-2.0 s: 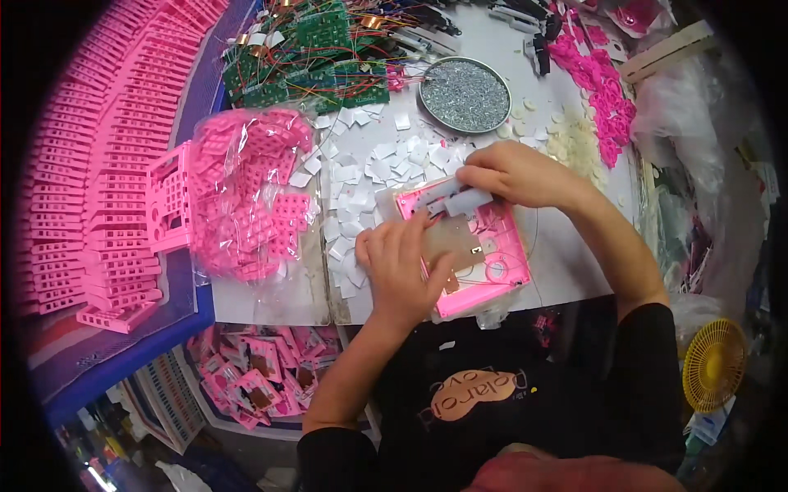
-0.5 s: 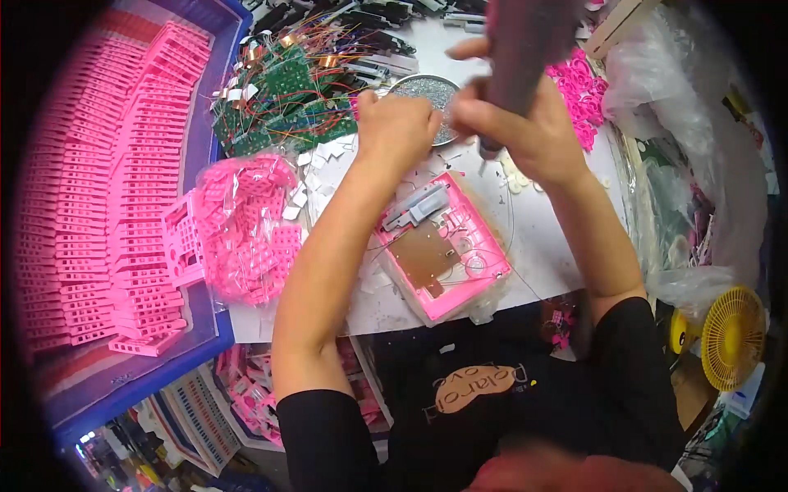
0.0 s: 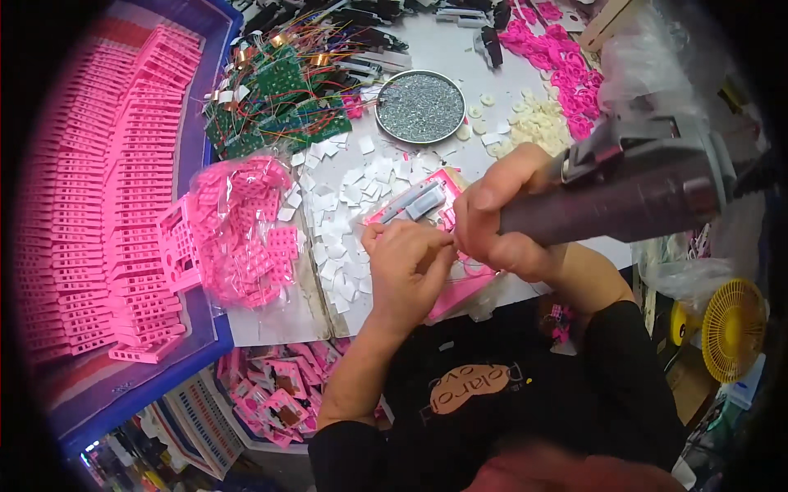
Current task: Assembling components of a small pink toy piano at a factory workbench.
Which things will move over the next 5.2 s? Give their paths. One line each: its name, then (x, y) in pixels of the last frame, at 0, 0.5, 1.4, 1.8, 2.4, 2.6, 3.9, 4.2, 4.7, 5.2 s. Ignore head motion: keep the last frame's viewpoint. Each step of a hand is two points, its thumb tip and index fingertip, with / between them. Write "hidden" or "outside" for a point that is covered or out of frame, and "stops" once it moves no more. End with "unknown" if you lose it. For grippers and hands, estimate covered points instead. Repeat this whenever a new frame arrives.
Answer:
pink toy panel with fitted circuit board: (443, 246) (446, 249) (328, 397) hidden hidden hidden hidden hidden hidden hidden
grey plastic latch mechanism: (416, 203) (420, 197) (276, 379) hidden hidden hidden hidden hidden hidden hidden
electric screwdriver: (609, 203) (567, 117) outside stops
magenta rose-shaped knob: hidden hidden hidden (508, 72) (454, 265) (456, 243) stops
pink toy panel with keypad holes: hidden hidden hidden hidden hidden hidden (217, 246) (462, 208) (368, 240) (396, 244)
left hand: (451, 250)/(448, 245) (429, 214)/(422, 205) (317, 374)/(277, 321) (358, 371)/(342, 332) (445, 276)/(449, 246) (457, 273)/(455, 242) (180, 286)/(162, 239) (376, 270)/(314, 223) (362, 297)/(336, 242) (359, 275)/(355, 244)
right hand: (482, 259)/(487, 186) (446, 175)/(449, 130) (528, 45)/(527, 35) (515, 82)/(517, 82) (464, 252)/(463, 238) (464, 238)/(463, 227) (497, 233)/(493, 173) (509, 279)/(489, 230) (702, 201)/(705, 197) (722, 199)/(720, 177)

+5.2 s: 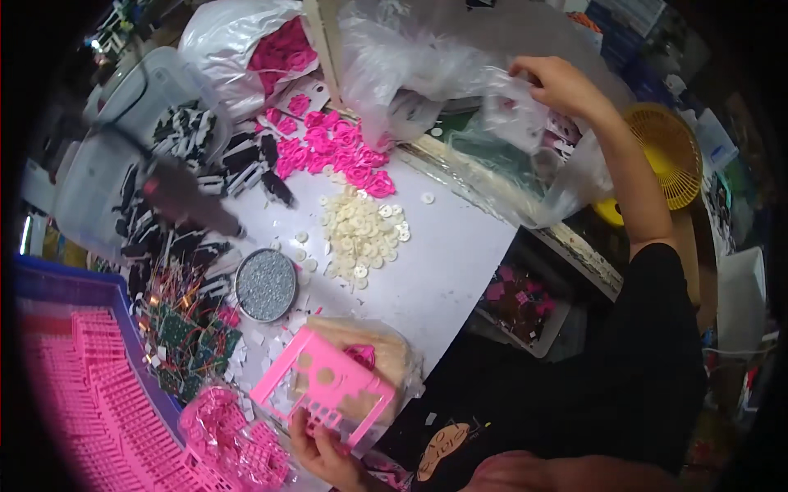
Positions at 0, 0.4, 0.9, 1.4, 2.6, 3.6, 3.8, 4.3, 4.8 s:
pink toy panel with keypad holes: (323, 391) (351, 366) (314, 369) (307, 394) (321, 400) (305, 400) (292, 391) (296, 386) (346, 378)
Hello Kitty printed card: (515, 113) (355, 370) (308, 374) (309, 404) (326, 413) (312, 411) (302, 399) (310, 391) hidden
left hand: (315, 428)/(298, 410) (290, 401)/(328, 368) (286, 411)/(298, 387) (325, 429)/(279, 430) (348, 424)/(302, 426) (269, 439)/(270, 421) (288, 450)/(286, 424) (262, 437)/(256, 414) (384, 425)/(376, 414)
right hand: (534, 92)/(517, 77) (351, 290)/(339, 288) (374, 383)/(344, 373) (349, 400)/(310, 361) (367, 420)/(324, 399) (368, 409)/(322, 382) (363, 400)/(320, 370) (364, 371)/(324, 344) (381, 356)/(334, 343)

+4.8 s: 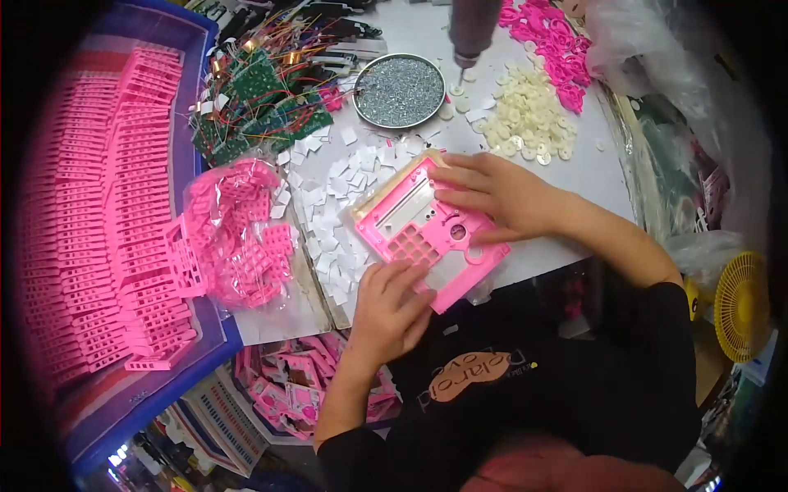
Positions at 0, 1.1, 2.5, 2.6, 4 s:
electric screwdriver: (473, 25) hidden hidden hidden (619, 212)
left hand: (421, 307)/(428, 291) (445, 283)/(440, 246) (401, 103)/(392, 102) (403, 102)/(395, 101) (457, 249)/(452, 251)
right hand: (474, 238)/(441, 191) (459, 118)/(466, 115) (451, 217)/(453, 196) (452, 218)/(453, 196) (495, 264)/(500, 214)

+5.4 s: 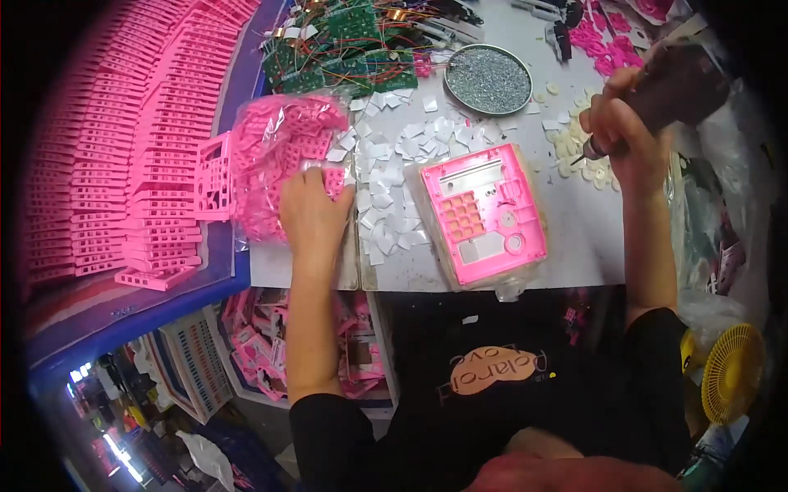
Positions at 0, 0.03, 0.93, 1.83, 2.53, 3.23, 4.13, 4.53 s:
electric screwdriver: (659, 98) (657, 92) (637, 30) stops
pink button keypad: (332, 182) (332, 182) (318, 208) (401, 171) (468, 246) (462, 220) stops
brown and green wired circuit board: hidden hidden hidden hidden hidden hidden (364, 24) outside
left hand: (342, 186)/(322, 175) (341, 190)/(319, 177) (281, 207)/(276, 211) (312, 196)/(282, 171) (455, 247)/(456, 228) (448, 257)/(452, 242) (367, 12)/(340, 15) outside
right hand: (613, 107)/(608, 79) (608, 100)/(603, 72) (327, 195)/(318, 183) (415, 170)/(405, 169) (489, 252)/(492, 249) (463, 207)/(451, 181) (480, 290)/(455, 223) (499, 192)/(464, 159)

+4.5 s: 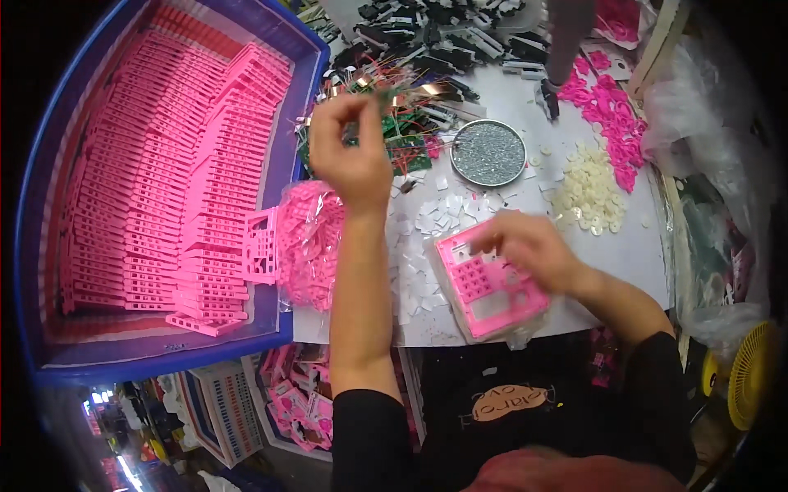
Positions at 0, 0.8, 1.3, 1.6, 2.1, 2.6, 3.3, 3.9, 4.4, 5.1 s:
brown and green wired circuit board: (382, 105) (408, 276) (407, 282) (424, 306) (482, 341) (488, 277) (478, 274) (473, 269) (469, 275) (470, 276)
left hand: (381, 104)/(368, 98) (410, 288)/(408, 266) (391, 300)/(426, 270) (424, 312)/(417, 300) (475, 345)/(477, 337) (491, 364)/(481, 317) (487, 332)/(480, 300) (478, 331)/(479, 300) (477, 160)/(472, 158) (464, 187)/(461, 186)
right hand: (492, 257)/(467, 231) (479, 236)/(461, 249) (459, 250)/(445, 250) (587, 310)/(577, 299) (538, 353)/(517, 318) (493, 266)/(476, 252) (488, 259)/(483, 227) (496, 311)/(476, 279) (487, 308)/(473, 279) (489, 307)/(472, 277)

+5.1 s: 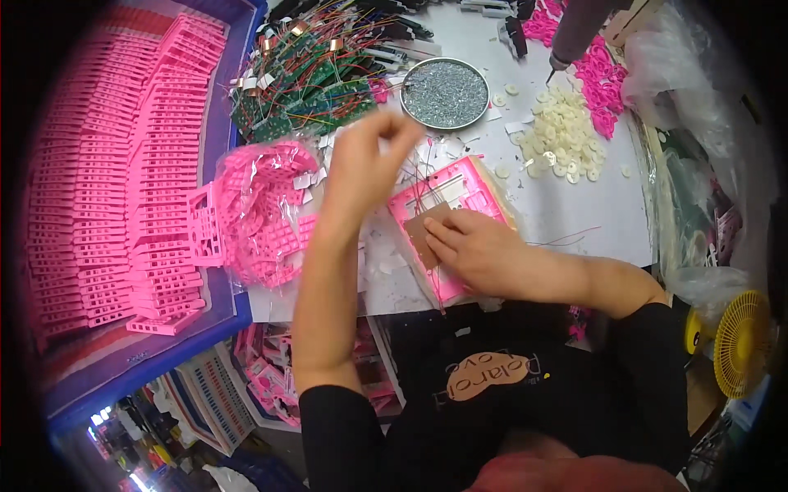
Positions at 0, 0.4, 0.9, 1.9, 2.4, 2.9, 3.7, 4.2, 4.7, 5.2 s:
electric screwdriver: (579, 27) (569, 51) (552, 90) (535, 172) (579, 181) (599, 181) (537, 255) (576, 217) (508, 177) (468, 163)
left hand: (417, 133)/(413, 132) (444, 264)/(440, 262) (441, 263)/(440, 259) (450, 264)/(445, 262) (449, 255)/(445, 251) (437, 158)/(432, 143) (420, 95)/(413, 98) (443, 267)/(440, 262) (423, 272)/(414, 267) (486, 301)/(481, 284)
right hand: (456, 266)/(434, 234) (501, 81)/(487, 61) (442, 119)/(442, 81) (430, 214)/(444, 193) (463, 237)/(469, 202) (492, 221)/(495, 192) (438, 272)/(440, 263) (449, 278)/(449, 240) (396, 236)/(408, 214) (382, 235)/(390, 211)

